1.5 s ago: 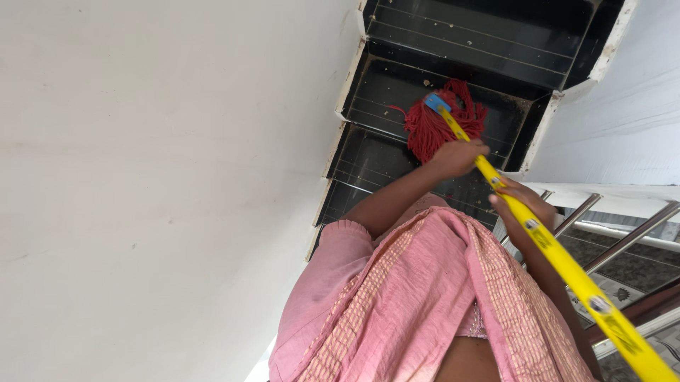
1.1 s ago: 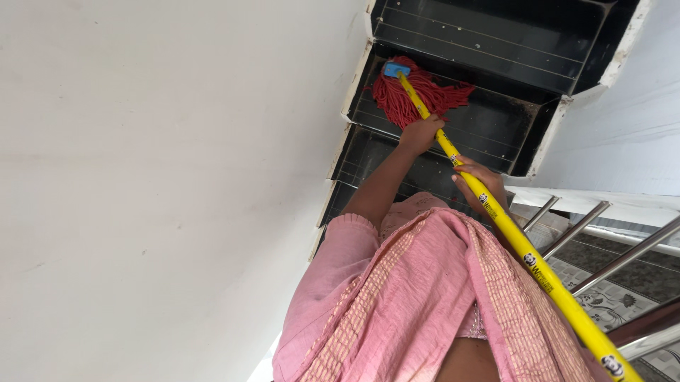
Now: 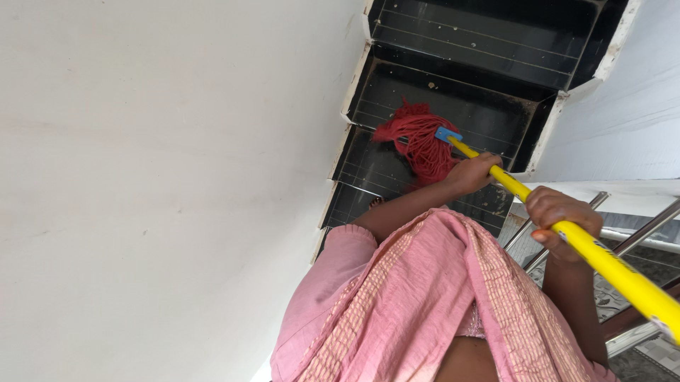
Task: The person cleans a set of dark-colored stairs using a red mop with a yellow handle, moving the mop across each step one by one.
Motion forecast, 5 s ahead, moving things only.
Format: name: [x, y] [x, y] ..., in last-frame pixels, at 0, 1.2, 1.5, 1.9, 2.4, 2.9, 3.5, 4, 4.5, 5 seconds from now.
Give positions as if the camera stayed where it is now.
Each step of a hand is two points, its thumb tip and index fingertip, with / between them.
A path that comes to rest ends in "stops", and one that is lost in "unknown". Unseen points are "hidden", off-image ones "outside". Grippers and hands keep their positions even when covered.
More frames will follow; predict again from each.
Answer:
red string mop with yellow handle: [514, 187] [544, 220] [495, 205] [488, 198] [546, 228] [546, 258] [508, 207] [547, 229] [542, 271] [487, 220]
left hand: [494, 178]/[498, 166] [508, 194]/[518, 191] [452, 180]/[460, 176] [445, 168]/[452, 162] [512, 184]/[520, 181] [504, 212]/[520, 214] [470, 168]/[480, 163] [515, 186]/[526, 184] [499, 229]/[513, 229] [447, 182]/[456, 177]
right hand: [527, 239]/[543, 234] [586, 255]/[586, 254] [539, 253]/[542, 240] [532, 250]/[542, 263] [601, 298]/[585, 307] [601, 343]/[599, 347] [538, 279]/[549, 291] [595, 296]/[596, 306] [601, 357]/[601, 371] [539, 301]/[557, 315]

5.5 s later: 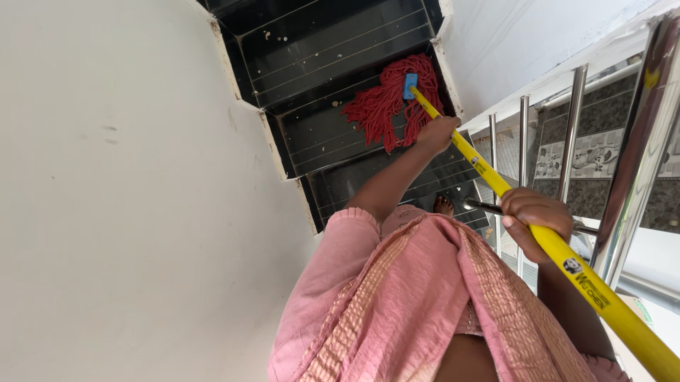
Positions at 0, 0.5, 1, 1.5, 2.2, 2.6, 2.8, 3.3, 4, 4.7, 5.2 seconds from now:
red string mop with yellow handle: [477, 162] [487, 206] [442, 198] [478, 162] [454, 193] [444, 179] [455, 166] [482, 179] [430, 200] [485, 178] [477, 212]
left hand: [450, 135]/[457, 127] [449, 181]/[455, 175] [411, 171]/[411, 166] [448, 134]/[450, 127] [416, 173]/[415, 170] [408, 157]/[412, 150] [426, 141]/[431, 134] [451, 152]/[457, 145] [396, 175]/[396, 170] [450, 148]/[456, 142] [440, 187]/[441, 183]
right hand: [500, 220]/[517, 236] [538, 278]/[564, 293] [492, 269]/[526, 271] [513, 212]/[519, 219] [517, 245]/[529, 254] [488, 230]/[506, 241] [489, 216]/[504, 231] [523, 228]/[530, 238] [485, 261]/[506, 266] [526, 230]/[535, 248] [530, 280]/[550, 294]

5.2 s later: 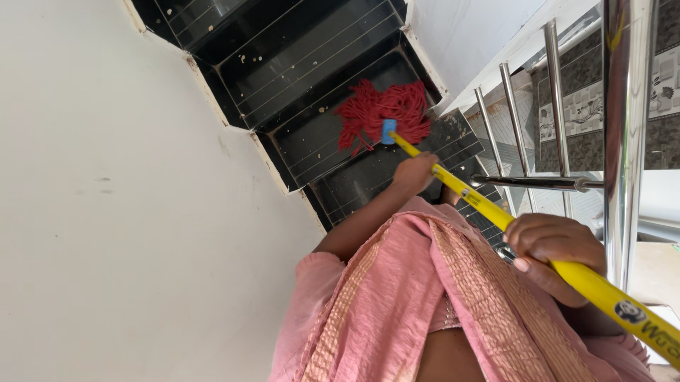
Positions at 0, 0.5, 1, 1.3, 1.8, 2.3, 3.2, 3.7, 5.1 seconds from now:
red string mop with yellow handle: [466, 193] [423, 182] [472, 153] [484, 186] [433, 169] [473, 149] [427, 190] [449, 151] [432, 181]
left hand: [433, 170]/[434, 166] [395, 159]/[391, 157] [442, 127]/[447, 118] [452, 160]/[455, 152] [401, 144]/[403, 139] [439, 123]/[445, 113] [400, 163]/[400, 159] [425, 122]/[427, 115] [411, 154]/[398, 156]
right hand: [514, 261]/[538, 273] [472, 246]/[503, 246] [495, 209]/[507, 218] [519, 251]/[542, 265] [473, 228]/[491, 234] [515, 200]/[526, 208] [472, 262]/[502, 263] [474, 215]/[488, 223] [474, 246]/[501, 251]

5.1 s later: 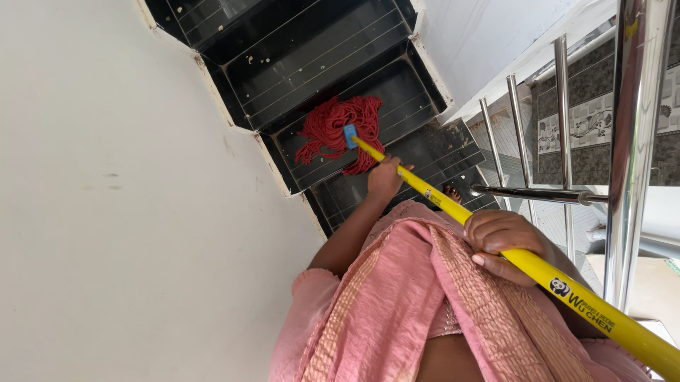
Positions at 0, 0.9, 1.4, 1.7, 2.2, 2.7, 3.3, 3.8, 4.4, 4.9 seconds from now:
red string mop with yellow handle: [431, 194] [449, 161] [467, 160] [480, 189] [443, 187] [458, 148] [479, 196] [430, 197] [465, 151] [460, 191]
left hand: [410, 168]/[398, 169] [429, 137]/[427, 130] [441, 134]/[447, 125] [451, 166]/[453, 160] [421, 160]/[412, 160] [432, 127]/[432, 117] [451, 171]/[456, 161] [401, 175]/[399, 170] [439, 127]/[443, 119] [431, 176]/[430, 168]
right hand: [474, 258]/[500, 263] [449, 201]/[464, 205] [475, 181]/[485, 190] [486, 220]/[503, 232] [453, 230]/[475, 233] [459, 175]/[472, 188] [487, 227]/[502, 241] [449, 239]/[475, 239] [469, 181]/[480, 197] [476, 226]/[500, 235]

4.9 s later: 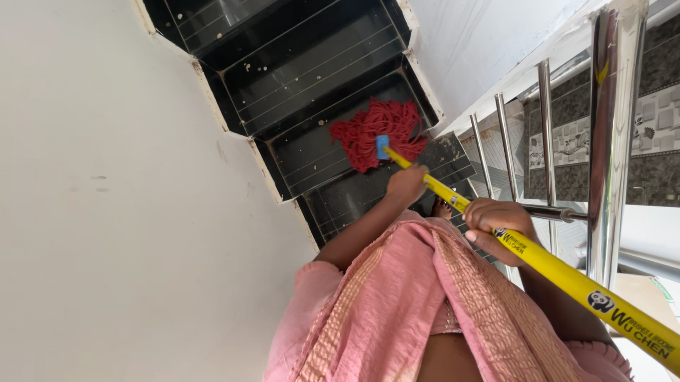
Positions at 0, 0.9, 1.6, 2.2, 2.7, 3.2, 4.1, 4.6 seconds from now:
red string mop with yellow handle: [454, 198] [450, 164] [449, 198] [440, 165] [476, 183] [475, 201] [409, 171] [383, 167]
left hand: [425, 184]/[424, 177] [430, 139]/[435, 130] [420, 176]/[420, 171] [417, 141]/[418, 133] [444, 158]/[445, 155] [439, 182]/[439, 178] [377, 156]/[375, 153] [359, 166]/[351, 163]
right hand: [468, 231]/[491, 240] [455, 187]/[461, 198] [459, 231]/[476, 242] [447, 201]/[462, 208] [490, 207]/[495, 222] [493, 226]/[505, 238] [416, 199]/[430, 205] [394, 189]/[413, 190]

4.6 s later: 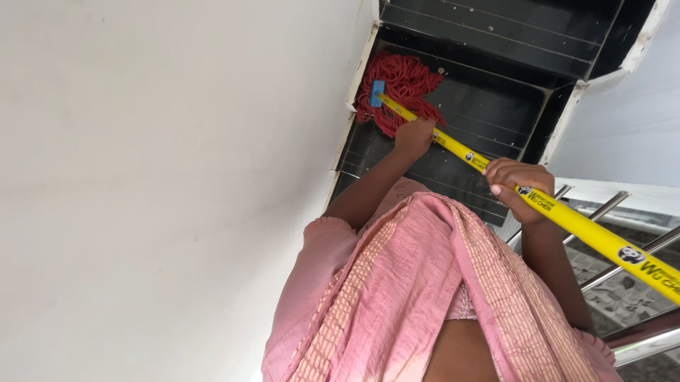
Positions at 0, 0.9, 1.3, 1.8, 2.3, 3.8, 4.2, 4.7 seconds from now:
red string mop with yellow handle: [470, 157] [471, 144] [478, 135] [533, 163] [477, 142] [460, 137] [442, 130] [500, 162]
left hand: [433, 137]/[429, 129] [438, 117]/[442, 111] [438, 126]/[435, 116] [488, 143]/[487, 135] [442, 117]/[445, 109] [435, 111]/[442, 102] [423, 107]/[426, 97] [460, 144]/[462, 139]
right hand: [490, 186]/[506, 200] [476, 173]/[486, 183] [499, 159]/[518, 171] [559, 196]/[573, 213] [482, 173]/[496, 185] [458, 170]/[471, 179] [439, 169]/[459, 170] [516, 195]/[535, 211]

